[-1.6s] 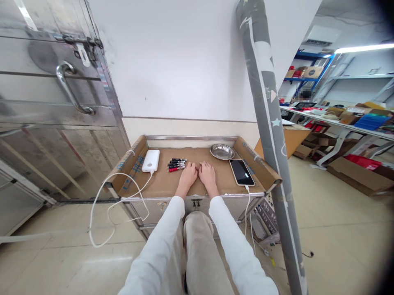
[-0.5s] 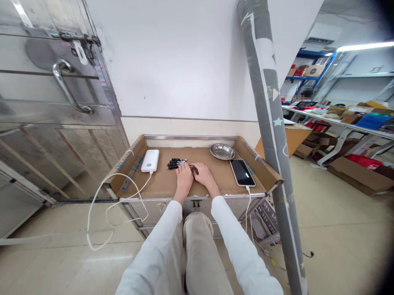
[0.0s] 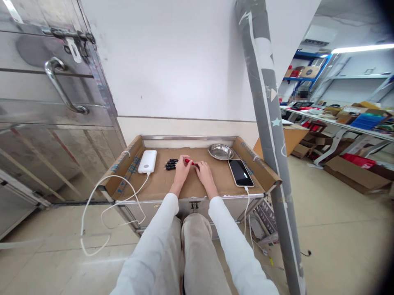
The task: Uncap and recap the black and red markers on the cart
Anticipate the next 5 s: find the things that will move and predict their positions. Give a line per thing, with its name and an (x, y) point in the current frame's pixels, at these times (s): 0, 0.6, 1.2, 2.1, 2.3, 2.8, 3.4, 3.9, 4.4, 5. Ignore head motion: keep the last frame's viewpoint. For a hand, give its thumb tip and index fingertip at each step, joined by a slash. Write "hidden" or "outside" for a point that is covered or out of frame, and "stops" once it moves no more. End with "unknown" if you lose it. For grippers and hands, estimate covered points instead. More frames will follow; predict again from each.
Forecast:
black marker: (172, 168) (172, 168) (172, 168) (174, 166) (174, 166) (190, 164) (186, 162) (193, 166) stops
left hand: (191, 161)/(189, 158) (183, 160)/(185, 159) (190, 166)/(192, 165) (178, 167)/(177, 165) (183, 167)/(181, 165) (190, 162)/(190, 161) (183, 159)/(184, 156) (191, 166)/(193, 166) stops

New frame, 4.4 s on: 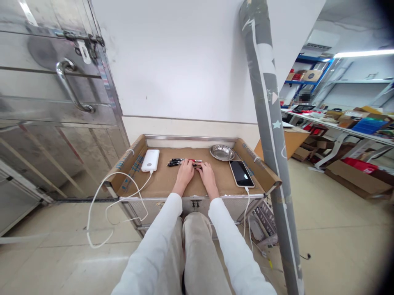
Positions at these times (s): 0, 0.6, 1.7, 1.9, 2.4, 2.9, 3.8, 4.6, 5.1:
black marker: (175, 165) (175, 165) (193, 166) (193, 162) (188, 161) (195, 165) stops
left hand: (192, 166)/(194, 165) (193, 165)/(192, 166) (198, 165)/(196, 162) (195, 162)/(193, 157) (184, 158)/(183, 155) (192, 167)/(194, 168) (180, 165)/(183, 161) (174, 165)/(174, 165) (188, 164)/(189, 164)
right hand: (199, 168)/(196, 165) (202, 167)/(199, 166) (199, 166)/(194, 161) (198, 166)/(193, 161) (199, 164)/(195, 162) (200, 165)/(196, 161) (209, 166)/(207, 164) (232, 172)/(248, 170) (212, 157)/(211, 158)

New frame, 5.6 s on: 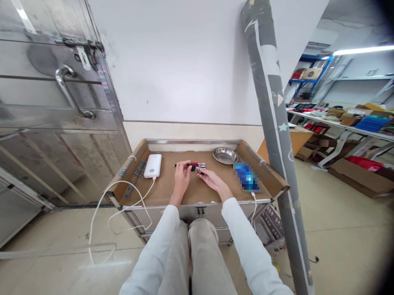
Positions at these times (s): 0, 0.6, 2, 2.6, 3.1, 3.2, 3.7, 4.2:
black marker: (187, 165) (197, 171) stops
black marker: (182, 164) (182, 164) (182, 164) (200, 170) (194, 167) (198, 170) (198, 174) (199, 174)
left hand: (190, 167)/(190, 162) (194, 175)/(194, 174) (182, 168)/(183, 166) (201, 173)/(202, 165) (189, 167)/(190, 164) (194, 172)/(195, 170) (193, 175)/(197, 174) (196, 176)/(196, 177)
right hand: (199, 169)/(198, 168) (203, 171)/(203, 167) (207, 168)/(204, 171) (207, 169)/(203, 169) (205, 171)/(204, 168) (207, 169)/(207, 167) (198, 178)/(198, 175) (202, 176)/(200, 175)

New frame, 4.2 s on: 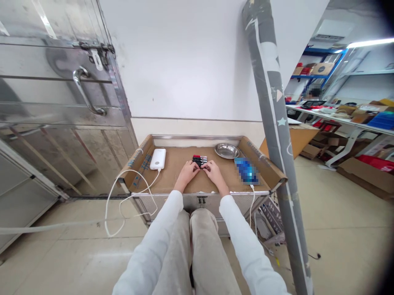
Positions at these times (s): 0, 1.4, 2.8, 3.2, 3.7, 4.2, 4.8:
left hand: (198, 169)/(198, 169) (184, 165)/(184, 162) (197, 169)/(197, 168) (196, 165)/(198, 165) (196, 164)/(198, 164) (197, 165)/(200, 164) (202, 171)/(203, 167)
right hand: (204, 168)/(202, 167) (212, 166)/(211, 163) (206, 168)/(204, 166) (203, 166)/(202, 166) (204, 164)/(202, 164) (202, 165)/(199, 164) (208, 163)/(203, 163)

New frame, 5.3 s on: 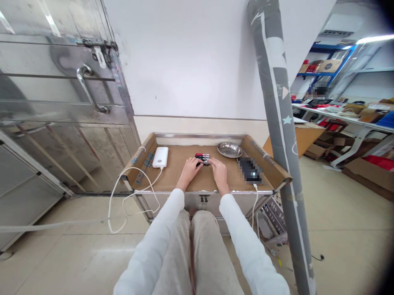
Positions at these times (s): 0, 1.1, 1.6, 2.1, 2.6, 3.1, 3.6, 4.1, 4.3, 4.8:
left hand: (203, 165)/(202, 163) (196, 160)/(196, 160) (203, 169)/(204, 168) (198, 164)/(201, 165) (192, 164)/(196, 163) (197, 161)/(200, 160) (199, 162)/(202, 161) stops
right hand: (212, 162)/(206, 161) (206, 166)/(204, 167) (214, 161)/(211, 158) (214, 161)/(209, 159) (213, 161)/(208, 159) (208, 163)/(204, 160) (205, 164)/(201, 162) stops

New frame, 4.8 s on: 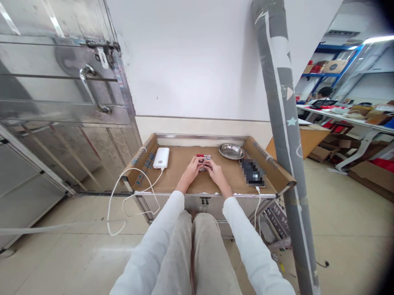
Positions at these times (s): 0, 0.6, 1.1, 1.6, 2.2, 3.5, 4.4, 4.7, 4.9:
black marker: (204, 162) (206, 164) (201, 162) (186, 163) stops
left hand: (201, 165)/(204, 161) (205, 170)/(204, 170) (203, 165)/(203, 164) (189, 164)/(192, 163) (199, 167)/(203, 165) (201, 166)/(205, 162) (201, 165)/(204, 165) stops

